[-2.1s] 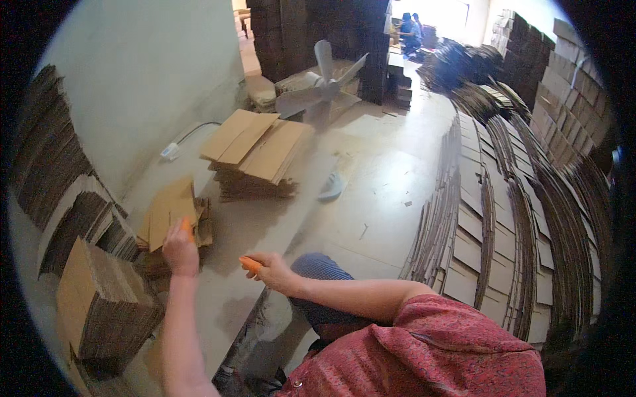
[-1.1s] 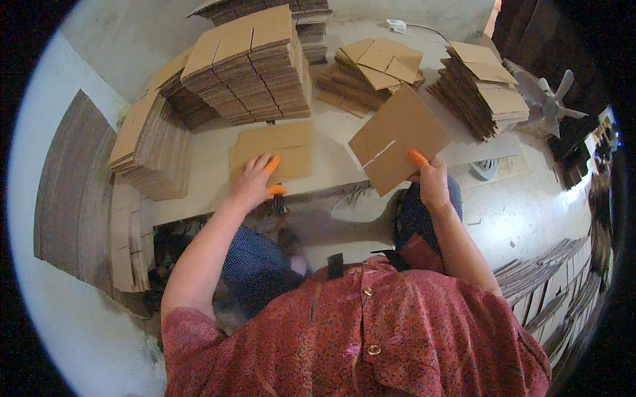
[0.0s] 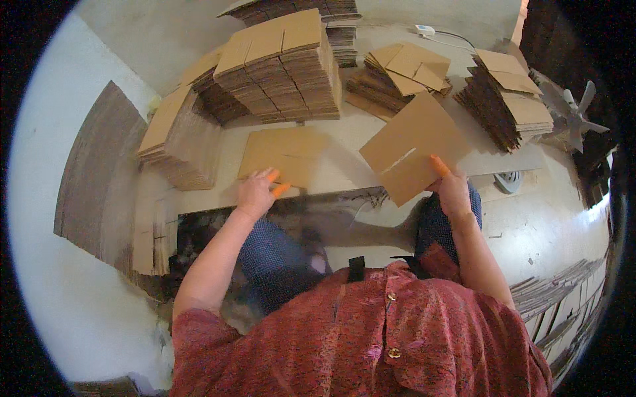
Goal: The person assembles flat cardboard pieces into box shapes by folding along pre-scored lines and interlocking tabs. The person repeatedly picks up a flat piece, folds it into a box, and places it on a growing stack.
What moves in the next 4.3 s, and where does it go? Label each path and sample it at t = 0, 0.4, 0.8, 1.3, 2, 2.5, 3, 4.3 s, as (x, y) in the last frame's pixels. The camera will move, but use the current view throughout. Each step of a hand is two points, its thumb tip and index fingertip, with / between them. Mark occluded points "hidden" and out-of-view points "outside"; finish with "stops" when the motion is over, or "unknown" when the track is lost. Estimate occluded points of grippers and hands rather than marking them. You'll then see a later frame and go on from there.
single-slot cardboard piece: (414, 148) (406, 150) (401, 152) (438, 154) (433, 154) (423, 155) (388, 133) (365, 144)
single-slot cardboard piece: (283, 156) (282, 155) (274, 156) (341, 114) (407, 57) stops
tall stack of two-slot cardboard sheets: (281, 67) (281, 67) (281, 67) (281, 67) (281, 67) (281, 67) (274, 72) (280, 94)
left hand: (279, 184)/(271, 171) (266, 171)/(238, 156) (255, 173)/(243, 174) (290, 142)/(283, 129) (362, 114)/(350, 105) (233, 110)/(229, 112) (251, 112)/(238, 117) (271, 170)/(262, 173)
right hand: (435, 156)/(428, 157) (427, 158)/(419, 159) (421, 158)/(414, 159) (447, 162)/(439, 164) (450, 165)/(443, 166) (443, 162)/(436, 164) (420, 132)/(402, 127) (379, 134)/(371, 132)

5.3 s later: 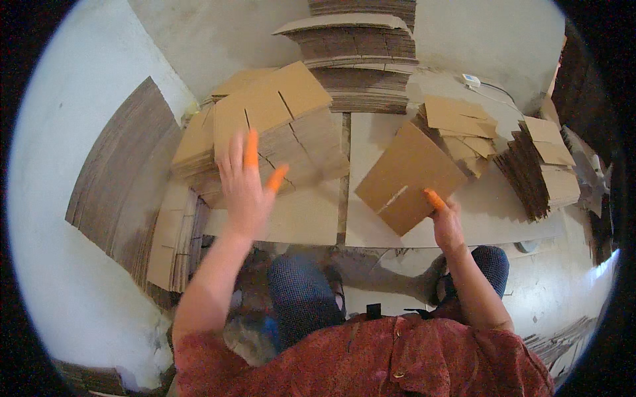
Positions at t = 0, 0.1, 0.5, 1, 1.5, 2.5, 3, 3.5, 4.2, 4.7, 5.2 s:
single-slot cardboard piece: (410, 178) (423, 188) (467, 206) (507, 210) (504, 185) (467, 222) (453, 200) (444, 204) (459, 202) hidden hidden
single-slot cardboard piece: (459, 116) (459, 116) (459, 116) (459, 116) (459, 116) (459, 116) (459, 116) (455, 113) (536, 124) (499, 177) (460, 202)
two-slot cardboard sheet: hidden hidden (316, 134) (328, 188) (410, 226) (439, 230) (423, 206) (421, 205) (425, 213) (430, 232) (432, 235)
left hand: (280, 165)/(257, 136) (263, 136)/(245, 110) (308, 188)/(310, 165) (382, 210)/(381, 198) (421, 206)/(421, 195) (446, 211)/(446, 202) (410, 245)/(407, 231) (397, 246)/(393, 233) (409, 241)/(405, 230) (424, 243)/(424, 232) (426, 243)/(430, 232)
right hand: (431, 193)/(424, 191) (440, 207)/(435, 203) (470, 233)/(468, 234) (505, 240)/(503, 235) (495, 220)/(495, 215) (472, 239)/(476, 246) (520, 202)/(505, 197) (432, 133)/(446, 114) unknown

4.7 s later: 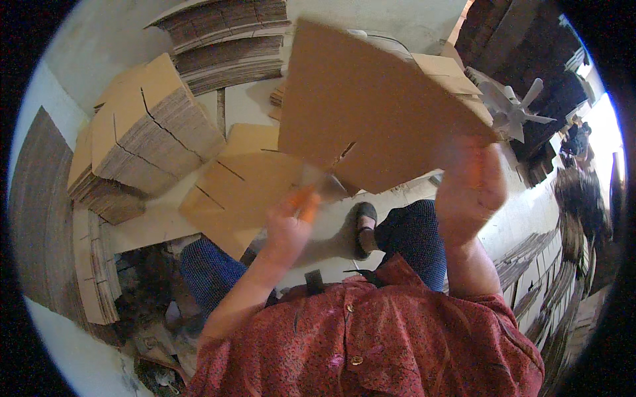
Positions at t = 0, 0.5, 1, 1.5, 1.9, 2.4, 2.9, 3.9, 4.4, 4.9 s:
single-slot cardboard piece: hidden hidden hidden (348, 120) (349, 111) (390, 111) (428, 74) (456, 90) stops
single-slot cardboard piece: (376, 109) (343, 150) (362, 152) (343, 172) (347, 164) (377, 170) (452, 106) hidden hidden hidden
two-slot cardboard sheet: (318, 187) (322, 189) (332, 191) (330, 150) (348, 137) (377, 144) (430, 53) hidden hidden hidden
single-slot cardboard piece: hidden hidden hidden hidden hidden hidden hidden (344, 70) (343, 66) (327, 63)
left hand: (316, 200)/(311, 189) (318, 199)/(318, 187) (328, 199)/(329, 190) (332, 195)/(322, 177) (374, 209)/(347, 164) (369, 204)/(355, 166) (374, 231)/(368, 197) (324, 89)/(319, 78) (296, 83)/(300, 73) (271, 80)/(282, 66)
right hand: (452, 152)/(462, 124) (399, 162)/(394, 159) (406, 162)/(404, 159) (375, 183)/(379, 164) (375, 164)/(384, 134) (395, 131)/(387, 129) (455, 134)/(453, 109) (381, 147)/(393, 131) (354, 170)/(362, 157) (353, 155)/(368, 122)

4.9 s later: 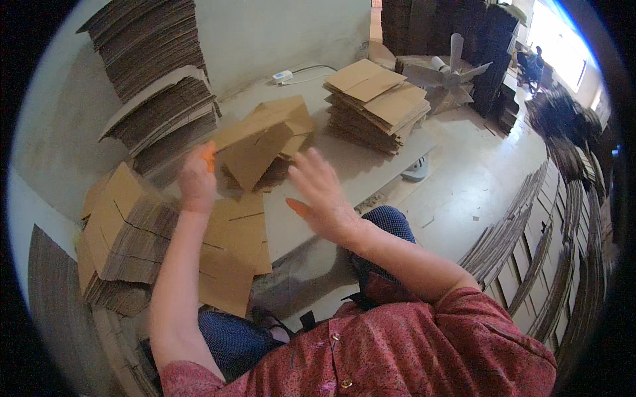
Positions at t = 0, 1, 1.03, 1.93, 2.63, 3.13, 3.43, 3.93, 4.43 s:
two-slot cardboard sheet: (225, 263) (215, 252) (212, 253) (225, 264) (226, 255) (230, 249) (232, 242) (243, 240) (242, 240)
single-slot cardboard piece: (248, 129) (328, 193) (328, 195) (327, 207) (300, 209) (298, 208) (260, 188) (264, 185) (249, 199)
left hand: (209, 163)/(213, 148) (231, 290)/(215, 272) (223, 290)/(209, 273) (273, 281)/(246, 262) (249, 285)/(231, 269) (220, 283)/(216, 284) (223, 275)/(220, 269) (232, 278)/(229, 275) (228, 271)/(227, 262)
right hand: (294, 204)/(293, 171) (343, 220)/(352, 222) (344, 219)/(353, 223) (340, 233)/(341, 234) (323, 241)/(321, 238) (326, 247)/(323, 240) (295, 231)/(290, 227) (299, 224)/(295, 218) (288, 224)/(299, 225)

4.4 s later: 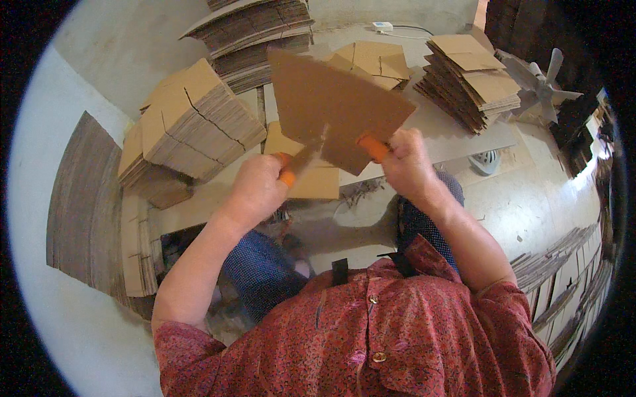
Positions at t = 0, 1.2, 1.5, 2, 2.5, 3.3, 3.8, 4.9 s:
two-slot cardboard sheet: (306, 159) (296, 159) (280, 146) (273, 154) (290, 164) (301, 169) (310, 173) (306, 160)
single-slot cardboard piece: (336, 109) (318, 144) (298, 135) (301, 128) (298, 135) (295, 145) hidden (327, 96)
single-slot cardboard piece: (338, 87) (338, 87) (338, 87) (363, 24) (315, 65) (300, 124) (305, 121) (320, 133)
left hand: (288, 174)/(288, 167) (289, 225)/(268, 170) (282, 195)/(280, 190) (280, 191)/(280, 187) (292, 187)/(287, 178) (299, 189)/(295, 186) (306, 184)/(302, 173) (285, 155)/(284, 147)
right hand: (366, 144)/(376, 150) (339, 162)/(353, 167) (348, 123)/(345, 108) (380, 50)/(375, 41) (338, 121)/(333, 112) (338, 148)/(334, 141) (319, 133)/(319, 126) (334, 142)/(332, 134)

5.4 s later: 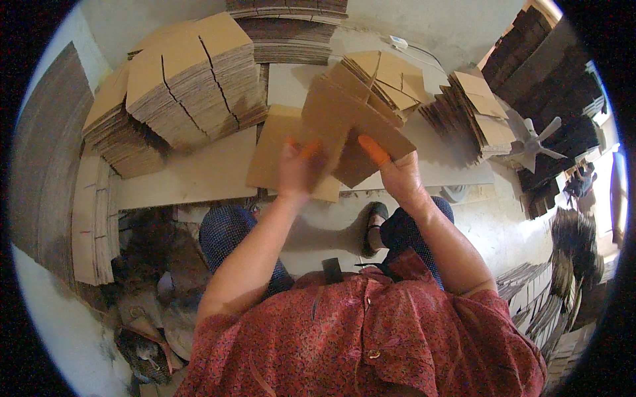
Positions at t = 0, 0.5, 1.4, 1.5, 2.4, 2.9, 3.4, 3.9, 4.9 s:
two-slot cardboard sheet: (333, 147) (345, 144) (353, 136) (354, 136) (367, 154) (383, 151) (395, 144) (475, 118) (486, 108)
single-slot cardboard piece: (366, 94) (377, 102) (366, 95) (366, 92) (373, 119) (385, 121) (388, 110) (472, 95) hidden
single-slot cardboard piece: (356, 131) (361, 135) (371, 149) (372, 146) (399, 165) (396, 175) (408, 177) (490, 141) hidden
left hand: (316, 142)/(309, 138) (320, 163)/(306, 142) (358, 183)/(348, 146) (363, 182)/(355, 144) (404, 219)/(394, 166) (364, 188)/(355, 157) (350, 169)/(341, 157) (352, 190)/(355, 188) (394, 96)/(385, 77)
right hand: (366, 144)/(363, 133) (367, 151)/(363, 135) (406, 114)/(385, 114) (403, 114)/(387, 115) (416, 142)/(396, 139) (424, 163)/(415, 148) (443, 173)/(445, 143) (499, 157)/(503, 127) (411, 98)/(422, 94)

